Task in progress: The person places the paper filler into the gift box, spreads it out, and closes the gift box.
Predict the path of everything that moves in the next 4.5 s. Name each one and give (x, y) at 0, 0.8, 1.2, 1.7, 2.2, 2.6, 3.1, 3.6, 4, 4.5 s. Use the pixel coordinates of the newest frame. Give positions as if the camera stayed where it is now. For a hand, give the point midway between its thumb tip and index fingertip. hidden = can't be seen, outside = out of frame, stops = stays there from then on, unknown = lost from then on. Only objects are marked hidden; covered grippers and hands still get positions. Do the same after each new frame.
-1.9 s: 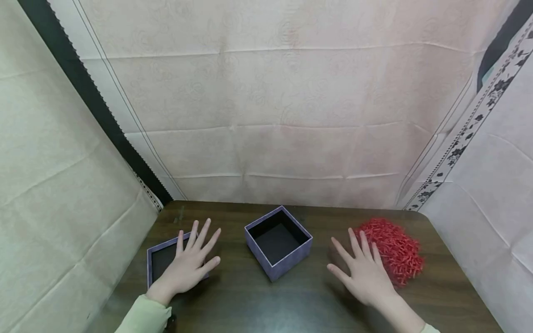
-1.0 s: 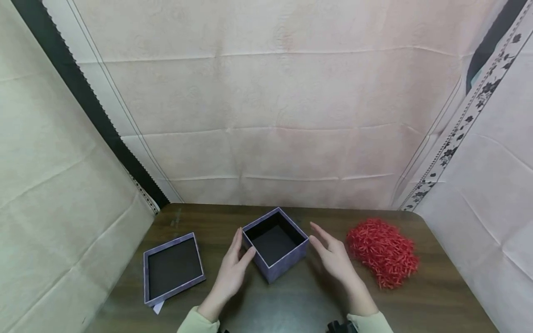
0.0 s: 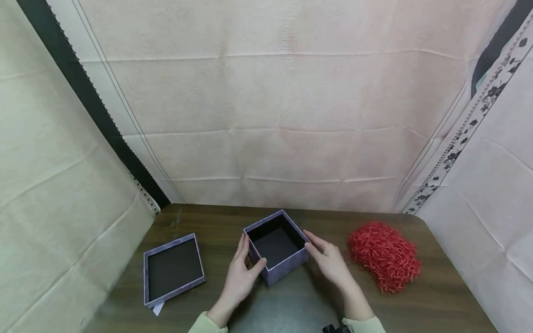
right hand: (303, 237) (300, 252) (300, 254) (300, 254) (300, 254) (319, 237) (364, 240) (373, 247) (378, 244) (384, 240)

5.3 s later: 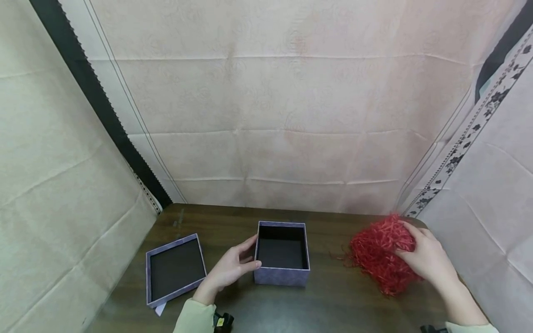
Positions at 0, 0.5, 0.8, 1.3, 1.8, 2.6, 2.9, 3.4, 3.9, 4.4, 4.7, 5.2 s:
clump of red shredded paper: (396, 240) (404, 233) (411, 228) (418, 220) (415, 212) (368, 213) (352, 219) (322, 217) (292, 218) (281, 227) (278, 232) (276, 234)
right hand: (398, 236) (405, 229) (412, 225) (420, 215) (417, 208) (370, 212) (354, 216) (323, 214) (293, 212) (281, 221) (278, 226) (275, 230)

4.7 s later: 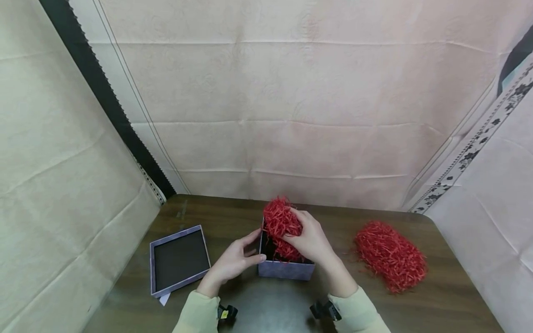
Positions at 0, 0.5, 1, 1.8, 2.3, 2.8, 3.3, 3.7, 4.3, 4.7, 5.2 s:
clump of red shredded paper: (283, 227) (281, 229) (278, 235) (277, 242) (277, 245) (277, 245) (284, 246) stops
right hand: (283, 221) (280, 225) (277, 233) (274, 240) (274, 249) (274, 248) (276, 239) (283, 236) (295, 236) (313, 230) (342, 227)

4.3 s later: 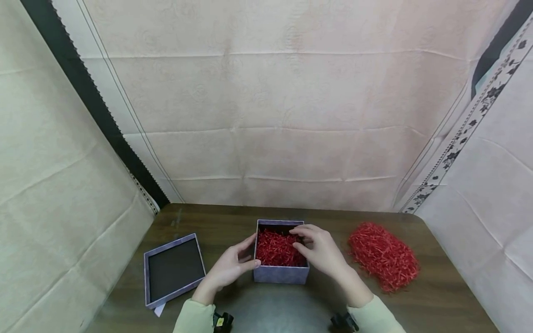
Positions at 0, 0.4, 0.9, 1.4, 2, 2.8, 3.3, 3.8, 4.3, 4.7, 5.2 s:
clump of red shredded paper: (384, 255) (384, 255) (384, 255) (384, 255) (379, 256) (378, 256) (378, 257) (378, 257) (382, 250) (384, 241) (369, 233)
right hand: (290, 239) (307, 233) (335, 229) (359, 236) (368, 249) (374, 252) (373, 252) (374, 251) (379, 242) (382, 235) (366, 228)

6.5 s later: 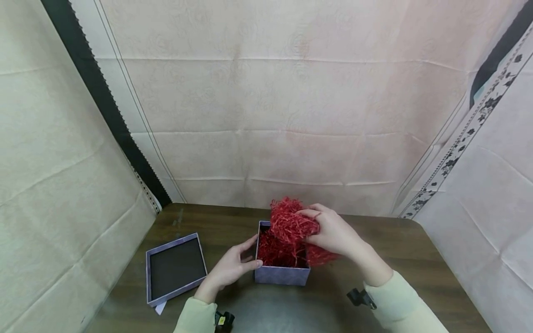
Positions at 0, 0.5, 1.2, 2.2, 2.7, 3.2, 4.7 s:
clump of red shredded paper: (299, 229) (292, 239) (289, 240) (283, 242) (280, 244) stops
right hand: (298, 226) (291, 234) (287, 236) (281, 241) (276, 243) (272, 247) (280, 246)

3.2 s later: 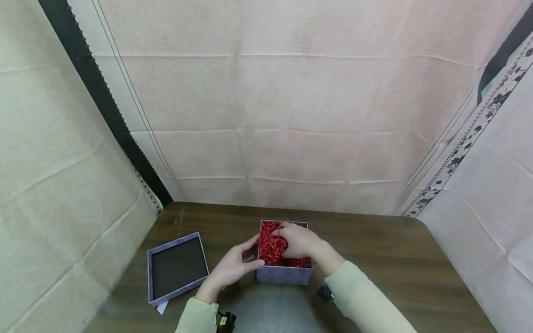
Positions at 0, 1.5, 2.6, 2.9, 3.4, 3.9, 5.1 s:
right hand: (274, 246) (282, 245) (269, 245) (265, 256) (286, 249) (289, 253) (300, 239)

